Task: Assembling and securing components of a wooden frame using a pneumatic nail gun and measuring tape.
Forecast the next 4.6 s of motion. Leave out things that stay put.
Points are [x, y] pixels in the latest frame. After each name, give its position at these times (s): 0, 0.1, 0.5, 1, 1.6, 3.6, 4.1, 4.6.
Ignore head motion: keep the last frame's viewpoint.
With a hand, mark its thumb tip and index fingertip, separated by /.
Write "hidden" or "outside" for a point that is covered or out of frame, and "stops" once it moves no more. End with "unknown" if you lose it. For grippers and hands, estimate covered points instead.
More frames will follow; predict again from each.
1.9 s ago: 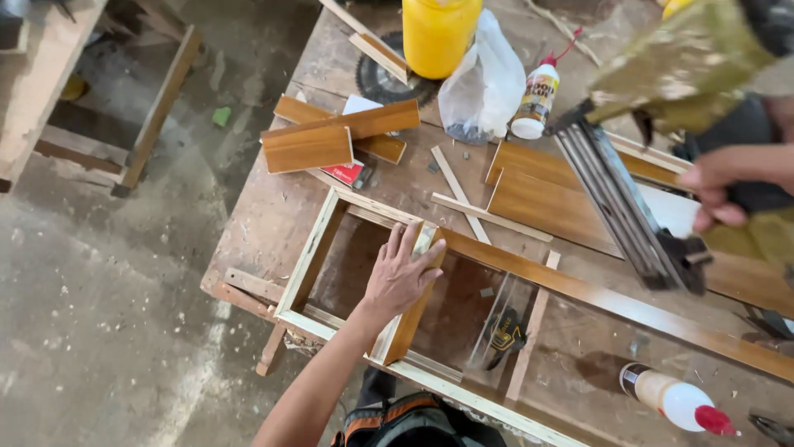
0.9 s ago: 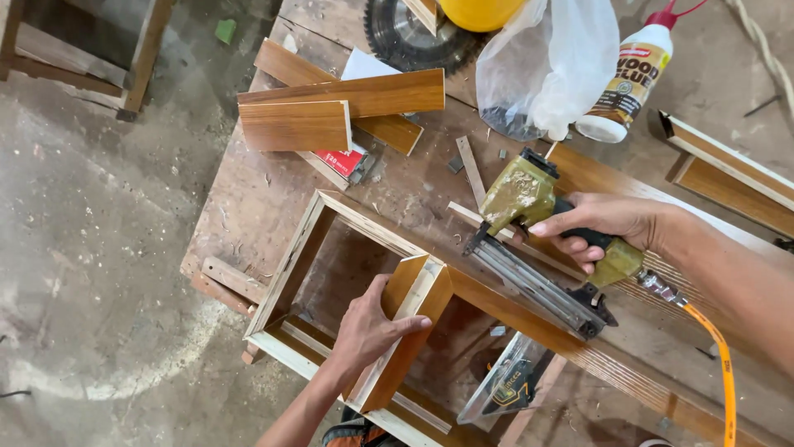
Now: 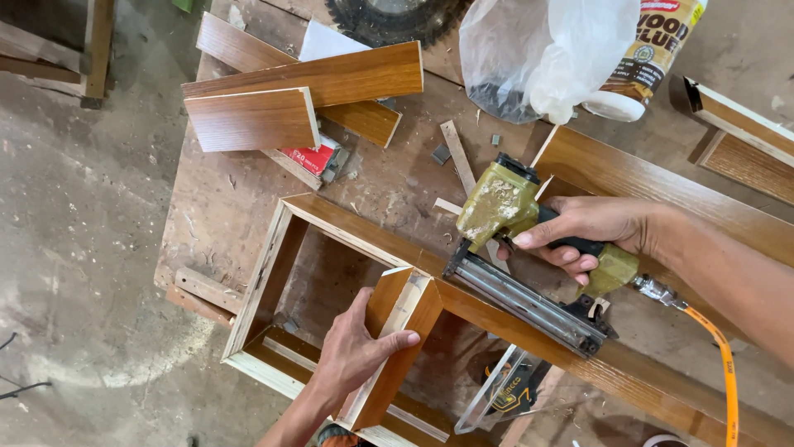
olive-green pneumatic nail gun: [531, 246] [532, 245] [531, 243] [529, 241] [529, 244] [581, 297] stops
left hand: [419, 340]/[386, 299] [420, 340]/[386, 299] [421, 338]/[386, 298] [421, 338]/[387, 299] [421, 340]/[385, 298] outside unknown
right hand: [515, 241]/[508, 259] [516, 241]/[510, 259] [517, 241]/[508, 259] [516, 240]/[508, 258] [509, 244]/[506, 261] outside outside outside

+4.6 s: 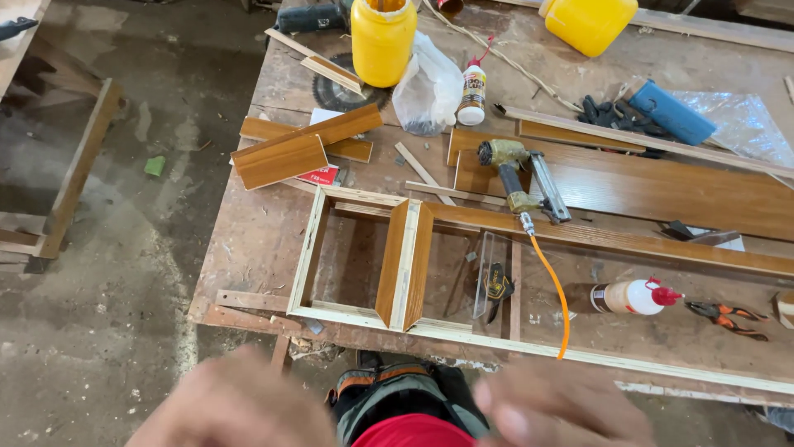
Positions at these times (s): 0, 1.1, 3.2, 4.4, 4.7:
left hand: outside/[342, 432] [410, 411]/[411, 378] [401, 250]/[400, 230] [439, 217]/[401, 187] [441, 229]/[400, 193]
right hand: [503, 437]/[488, 413] [507, 350]/[509, 330] [587, 232]/[589, 220] [417, 193]/[420, 191] [411, 199]/[416, 195]

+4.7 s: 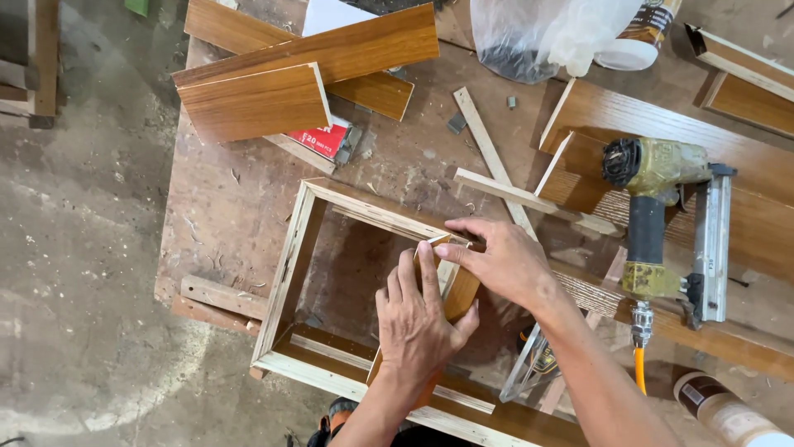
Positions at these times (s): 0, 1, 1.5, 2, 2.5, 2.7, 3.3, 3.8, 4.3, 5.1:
olive-green pneumatic nail gun: [663, 214] [663, 214] [663, 214] [663, 214] [663, 214] [663, 214] [663, 214] [663, 214] [652, 208] [666, 196]
left hand: [473, 305]/[419, 243] [472, 302]/[422, 239] [471, 303]/[433, 238] [471, 308]/[435, 239] [476, 309]/[427, 240] stops
right hand: [435, 252]/[449, 225] [446, 237]/[450, 227] [452, 228]/[450, 228] [473, 257]/[453, 231] [469, 274]/[444, 237] [466, 273]/[444, 236] [471, 275]/[447, 231] [563, 245]/[588, 218] [612, 237]/[683, 187] [649, 207]/[662, 212]

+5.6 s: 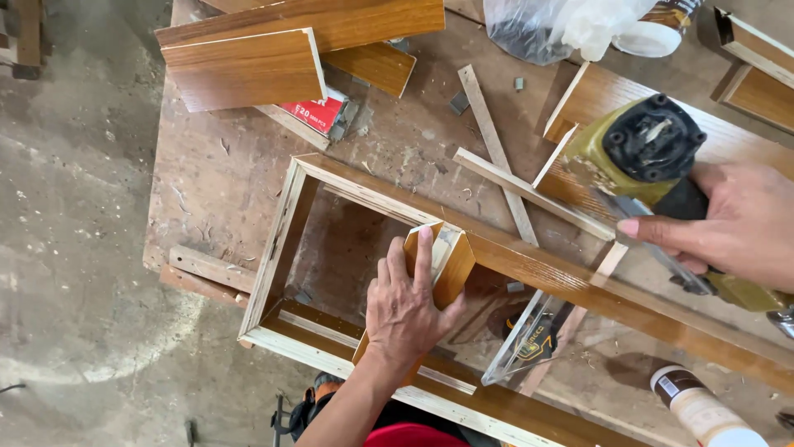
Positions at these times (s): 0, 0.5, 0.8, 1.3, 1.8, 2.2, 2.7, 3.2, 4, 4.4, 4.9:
olive-green pneumatic nail gun: [664, 192] [624, 167] [586, 153] [552, 153] [542, 146] [538, 146] [535, 148] [529, 143] [527, 148] [528, 142] [543, 156]
right hand: [629, 232]/[670, 232] [606, 198]/[627, 194] [558, 161]/[552, 174] [525, 160]/[529, 187] [518, 159]/[557, 176] [513, 164]/[563, 170] [512, 165]/[560, 172] [506, 162]/[523, 181] [511, 171]/[538, 185] [506, 167]/[523, 182] [526, 171]/[546, 180]

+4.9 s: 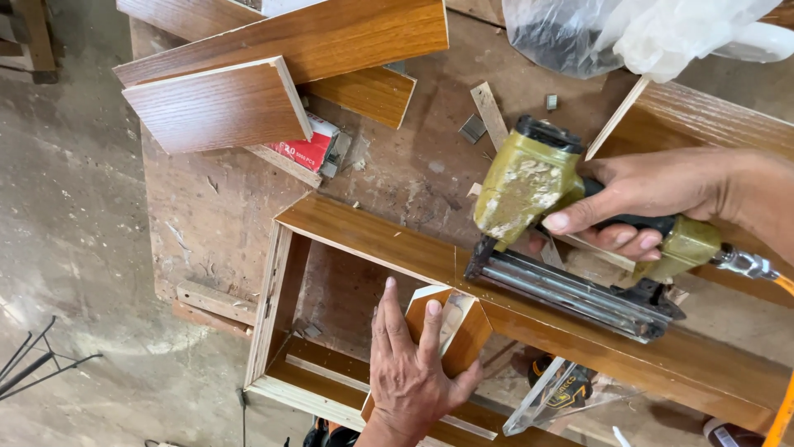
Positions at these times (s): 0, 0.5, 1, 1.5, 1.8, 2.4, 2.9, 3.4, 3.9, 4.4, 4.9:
olive-green pneumatic nail gun: [571, 226] [574, 233] [576, 235] [606, 238] [612, 239] [676, 277] [748, 271] [741, 260] [725, 248] [629, 279] [625, 273]
left hand: [477, 356]/[430, 302] [476, 355]/[431, 302] [476, 356]/[432, 303] [473, 354]/[430, 301] [473, 355]/[430, 301] [464, 352]/[420, 299] [456, 353]/[410, 294] [458, 351]/[413, 292] [457, 351]/[466, 322] [452, 350]/[468, 322] [461, 354]/[383, 283]
right hand: [551, 229]/[576, 238] [553, 234]/[571, 253] [563, 237]/[580, 253] [576, 244]/[570, 247] [577, 249]/[576, 250] [665, 321]/[696, 253] [706, 299]/[784, 250] [714, 291]/[783, 254] [691, 272]/[742, 288] [602, 292]/[647, 313] [609, 247]/[598, 269]

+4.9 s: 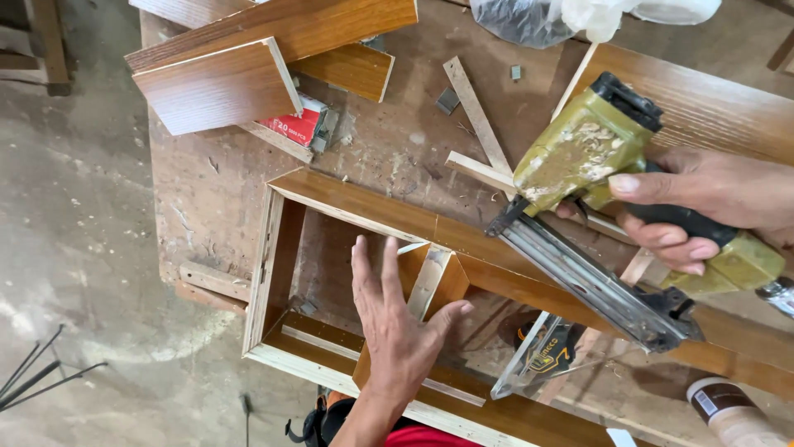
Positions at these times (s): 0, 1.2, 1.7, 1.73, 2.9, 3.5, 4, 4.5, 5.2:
olive-green pneumatic nail gun: [623, 211] [577, 215] [577, 215] [577, 215] [576, 212] [600, 221] [660, 226] [655, 259] outside
left hand: [470, 305]/[391, 239] [475, 300]/[393, 230] [475, 301]/[395, 230] [475, 300]/[395, 230] [474, 302]/[384, 232] [467, 307]/[383, 231] [450, 307]/[407, 244] [445, 311]/[442, 269] [422, 358]/[429, 314]
right hand: [605, 185]/[597, 213] [560, 182]/[609, 218] [560, 181]/[610, 214] [560, 182]/[610, 214] [551, 188]/[607, 219] [587, 199]/[611, 221] [631, 259]/[672, 229] [624, 294]/[683, 230] outside

